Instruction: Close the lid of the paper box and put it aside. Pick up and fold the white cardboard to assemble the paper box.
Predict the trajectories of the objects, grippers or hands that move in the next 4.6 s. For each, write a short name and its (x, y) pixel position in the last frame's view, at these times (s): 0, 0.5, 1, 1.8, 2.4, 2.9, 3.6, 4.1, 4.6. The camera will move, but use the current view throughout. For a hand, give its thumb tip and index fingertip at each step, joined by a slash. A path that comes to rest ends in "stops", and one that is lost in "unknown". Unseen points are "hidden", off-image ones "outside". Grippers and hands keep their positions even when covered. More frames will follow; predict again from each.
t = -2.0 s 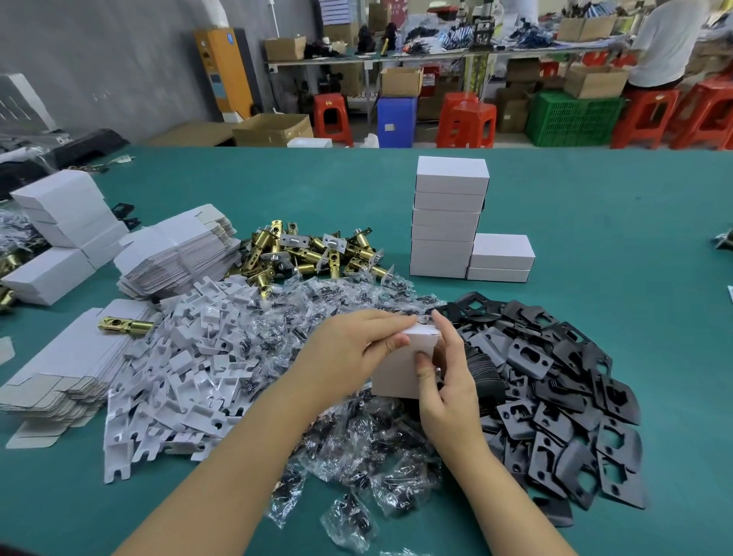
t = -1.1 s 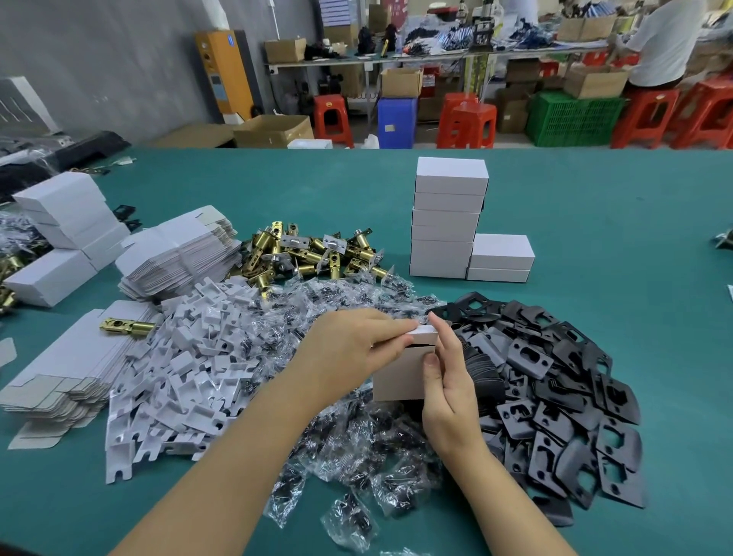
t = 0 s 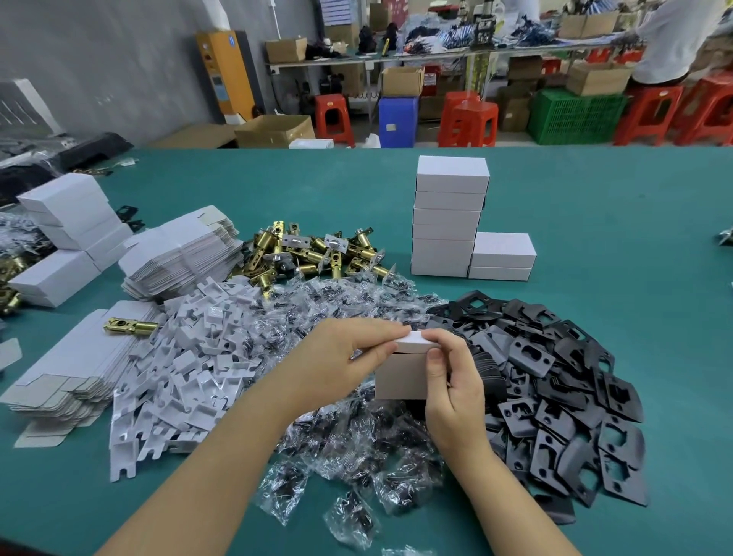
white paper box: (404, 368) (404, 367) (403, 362) (436, 324) (524, 254) (511, 231) (505, 236) stops
left hand: (386, 346)/(407, 325) (397, 366)/(413, 327) (398, 364)/(407, 315) (413, 314)/(412, 297) (397, 304)/(386, 292) (398, 308)/(384, 301) (397, 309)/(385, 304) (384, 295)/(389, 284) (249, 264)/(267, 258)
right hand: (434, 349)/(423, 331) (433, 351)/(417, 327) (413, 361)/(413, 330) (401, 364)/(448, 313) (488, 272)/(544, 248) (479, 239)/(526, 221) (496, 253)/(535, 222) (391, 344)/(392, 318) (396, 352)/(399, 333)

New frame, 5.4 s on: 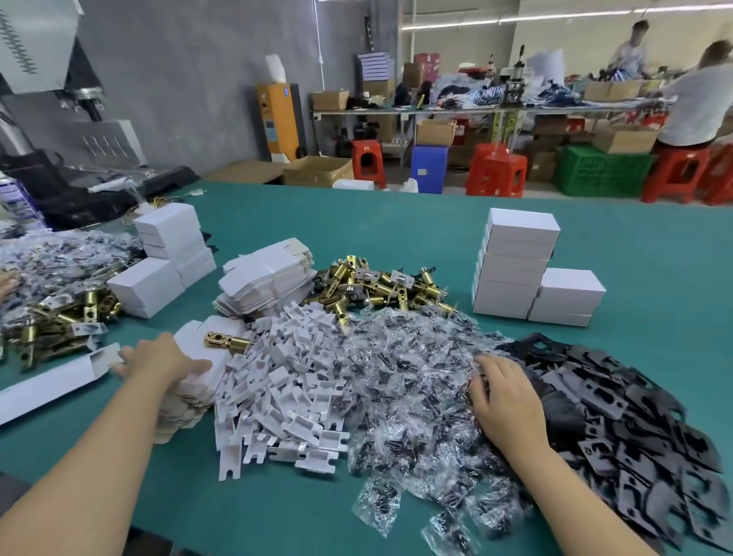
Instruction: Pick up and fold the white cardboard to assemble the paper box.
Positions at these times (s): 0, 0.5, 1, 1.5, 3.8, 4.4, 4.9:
white folding cardboard box: (183, 355) (208, 301) (417, 338) (515, 385) (507, 390) (493, 393) (497, 393)
left hand: (212, 365)/(168, 349) (176, 320)/(178, 323) (400, 329)/(400, 307) (519, 370)/(535, 361) (511, 367)/(494, 343) (481, 368)/(483, 362) (480, 355)/(479, 351)
right hand: (475, 378)/(479, 362) (488, 349)/(487, 357) (531, 327)/(512, 339) (515, 367)/(495, 356) unknown

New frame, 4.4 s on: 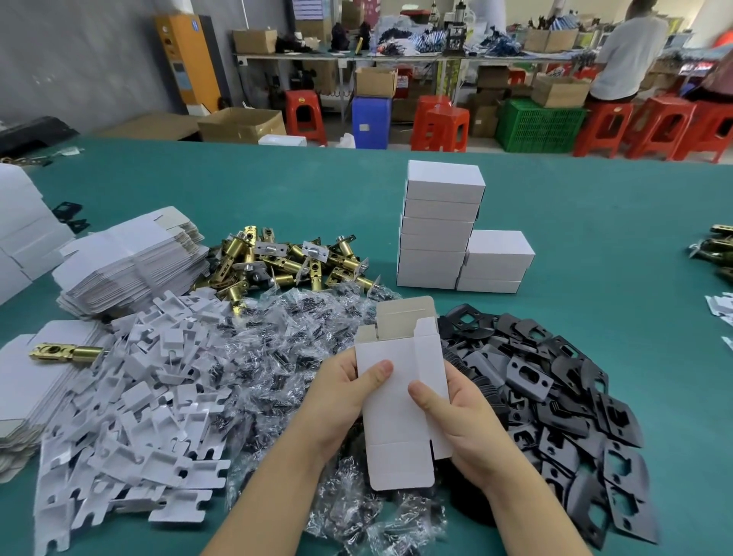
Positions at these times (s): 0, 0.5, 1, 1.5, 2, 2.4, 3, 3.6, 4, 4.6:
white folding cardboard box: (401, 395) (404, 397) (398, 402) (400, 406) (400, 419) (412, 437) (416, 442) (409, 438) (414, 445) (396, 434)
left hand: (389, 363)/(396, 352) (384, 351)/(388, 342) (386, 358)/(386, 344) (383, 349)/(386, 337) (372, 346)/(368, 323) (384, 380)/(391, 367) (406, 377)/(415, 354) (392, 357)/(406, 356) (397, 372)/(409, 360) (371, 347)/(383, 346)
right hand: (408, 380)/(400, 354) (417, 376)/(399, 349) (421, 374)/(418, 342) (420, 371)/(416, 344) (416, 371)/(408, 354) (410, 383)/(398, 367) (412, 376)/(410, 352) (410, 376)/(404, 361) (406, 370)/(410, 366) (391, 402)/(395, 347)

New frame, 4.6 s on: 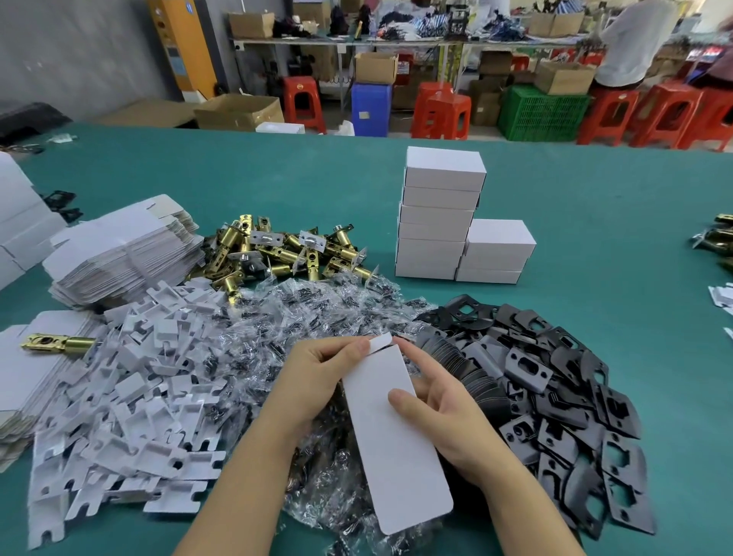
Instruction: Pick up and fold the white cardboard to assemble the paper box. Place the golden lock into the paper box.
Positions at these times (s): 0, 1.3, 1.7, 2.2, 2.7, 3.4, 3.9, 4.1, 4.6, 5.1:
white folding cardboard box: (393, 426) (394, 418) (402, 419) (398, 429) (409, 426) (369, 304) (417, 338) (413, 337) (399, 339) (401, 337)
left hand: (368, 338)/(380, 337) (372, 344)/(381, 321) (378, 346)/(388, 331) (375, 349)/(393, 341) (374, 346)/(401, 342) (371, 347)/(374, 322) (387, 355)/(398, 346) (331, 304)/(334, 336) (315, 253)/(332, 234) (301, 227)/(298, 227)
right hand: (388, 394)/(392, 338) (392, 382)/(400, 329) (400, 378)/(405, 328) (397, 375)/(401, 334) (405, 369)/(402, 352) (412, 362)/(406, 326) (404, 363)/(406, 339) (405, 363)/(405, 341) (395, 364)/(396, 349) (398, 362)/(397, 350)

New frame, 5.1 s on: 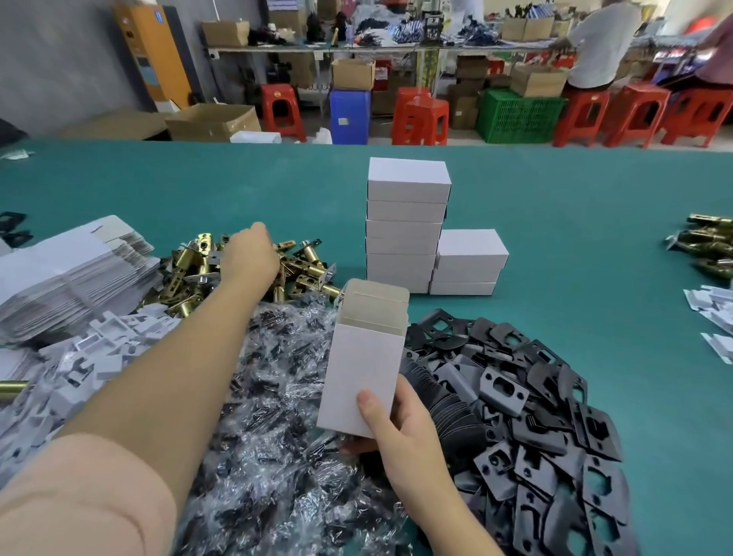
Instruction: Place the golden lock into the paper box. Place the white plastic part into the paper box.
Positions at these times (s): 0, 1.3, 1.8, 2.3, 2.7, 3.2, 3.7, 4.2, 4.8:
white folding cardboard box: (363, 367) (342, 383) (342, 389) (345, 386) (366, 369) (389, 358) (379, 363) (363, 372) (349, 389)
golden lock latch: hidden (323, 316) (341, 349) hidden hidden hidden hidden hidden hidden
white plastic part: hidden hidden hidden hidden hidden hidden (119, 365) (173, 302) (339, 353)
left hand: (264, 245)/(261, 244) (299, 296)/(310, 287) (353, 358)/(356, 343) (332, 335)/(349, 335) (230, 288)/(252, 260) (103, 376)/(144, 353) (100, 370)/(117, 347) (193, 315)/(176, 320) (346, 335)/(345, 324)
right hand: (360, 396)/(360, 380) (339, 419)/(343, 384) (336, 421)/(340, 384) (339, 417)/(345, 382) (354, 410)/(359, 372) (367, 402)/(371, 369) (360, 408)/(366, 371) (347, 417)/(351, 375) (335, 422)/(339, 382)

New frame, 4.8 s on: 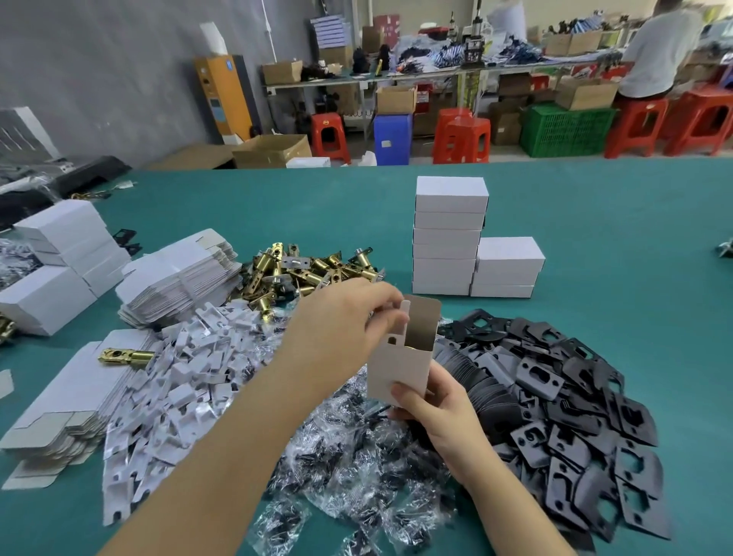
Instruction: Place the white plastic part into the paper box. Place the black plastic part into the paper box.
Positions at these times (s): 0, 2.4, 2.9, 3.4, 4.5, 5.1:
white folding cardboard box: (402, 361) hidden hidden (391, 305) (397, 362) (393, 364)
black plastic plate: hidden hidden hidden (540, 319) (391, 319) (394, 320)
left hand: (403, 310)/(402, 303) (530, 387)/(558, 360) unknown

